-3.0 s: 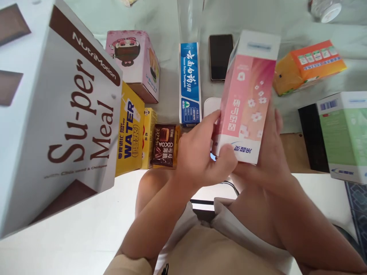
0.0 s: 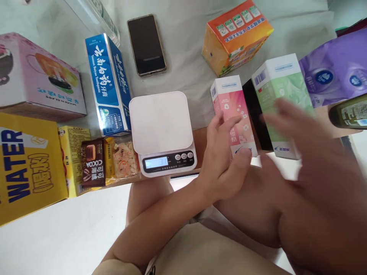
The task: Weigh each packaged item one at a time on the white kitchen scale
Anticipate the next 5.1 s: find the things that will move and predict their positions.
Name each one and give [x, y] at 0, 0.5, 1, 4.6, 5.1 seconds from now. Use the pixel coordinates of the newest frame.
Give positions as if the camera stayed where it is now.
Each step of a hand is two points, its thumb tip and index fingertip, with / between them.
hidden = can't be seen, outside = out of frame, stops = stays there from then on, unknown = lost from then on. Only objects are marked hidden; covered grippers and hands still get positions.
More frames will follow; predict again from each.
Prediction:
pink toothpaste box: [234, 116] [243, 114] [242, 110] [216, 125] [216, 125]
blue toothpaste box: [108, 84] [108, 84] [108, 84] [105, 83] [144, 63]

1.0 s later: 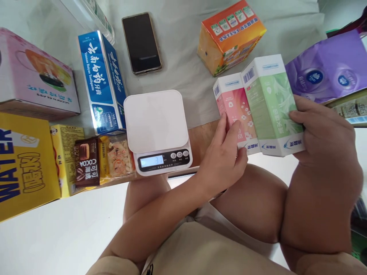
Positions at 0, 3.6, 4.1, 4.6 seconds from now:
pink toothpaste box: [236, 109] [210, 123] stops
blue toothpaste box: [102, 82] [99, 82] [135, 61] [254, 138]
right hand: [287, 113]/[287, 98] [100, 137]/[93, 94] [155, 176]/[141, 103] [235, 197]/[273, 159]

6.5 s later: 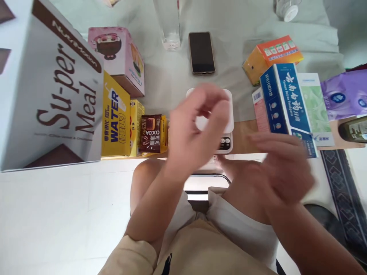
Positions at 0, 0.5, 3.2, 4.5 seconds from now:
clear-wrapped pastry: hidden [177, 142] [248, 126] [248, 126]
brown cocoa biscuit packet: [151, 133] hidden hidden [163, 114]
left hand: [225, 101]/[229, 112] [157, 90]/[161, 104] [191, 108]/[184, 92] [170, 110]/[174, 94]

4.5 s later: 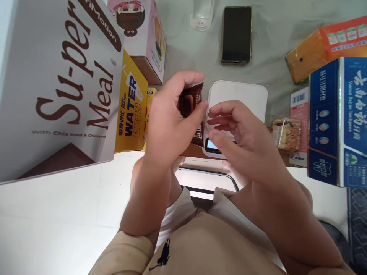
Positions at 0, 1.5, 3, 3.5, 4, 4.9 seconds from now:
brown cocoa biscuit packet: [192, 111] [237, 116] [304, 129] [300, 129] [297, 129] [297, 129]
yellow soap packet: hidden [166, 128] [166, 128] [179, 124] [191, 120] [245, 112]
left hand: [196, 105]/[205, 85] [218, 109]/[223, 110] [314, 125]/[314, 133] [192, 121]/[202, 104] [192, 125]/[193, 109] [238, 117]/[245, 107]
right hand: [210, 130]/[208, 116] [257, 119]/[250, 107] unknown

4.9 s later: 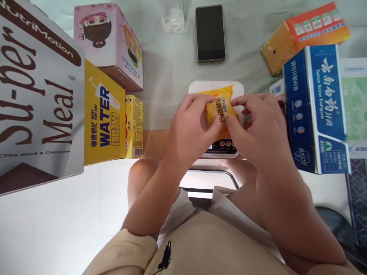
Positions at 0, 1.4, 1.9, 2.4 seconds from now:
yellow soap packet: [220, 111] [188, 114] [241, 119] [242, 120]
white kitchen scale: [216, 119] [180, 122] stops
left hand: [213, 117]/[218, 106] [164, 95]/[167, 98] [236, 125]/[240, 126] [240, 141]/[243, 136]
right hand: [229, 117]/[229, 105] [203, 121]/[196, 108] [264, 124]/[250, 106] [318, 109]/[299, 84]

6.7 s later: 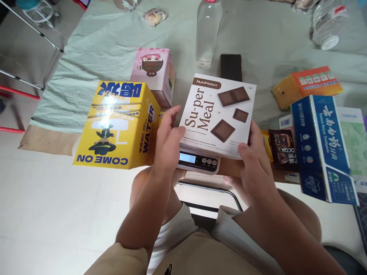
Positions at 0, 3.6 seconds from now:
white Super Meal box: [217, 115] outside
left hand: [185, 129]/[184, 110] outside
right hand: [235, 143]/[239, 114] outside

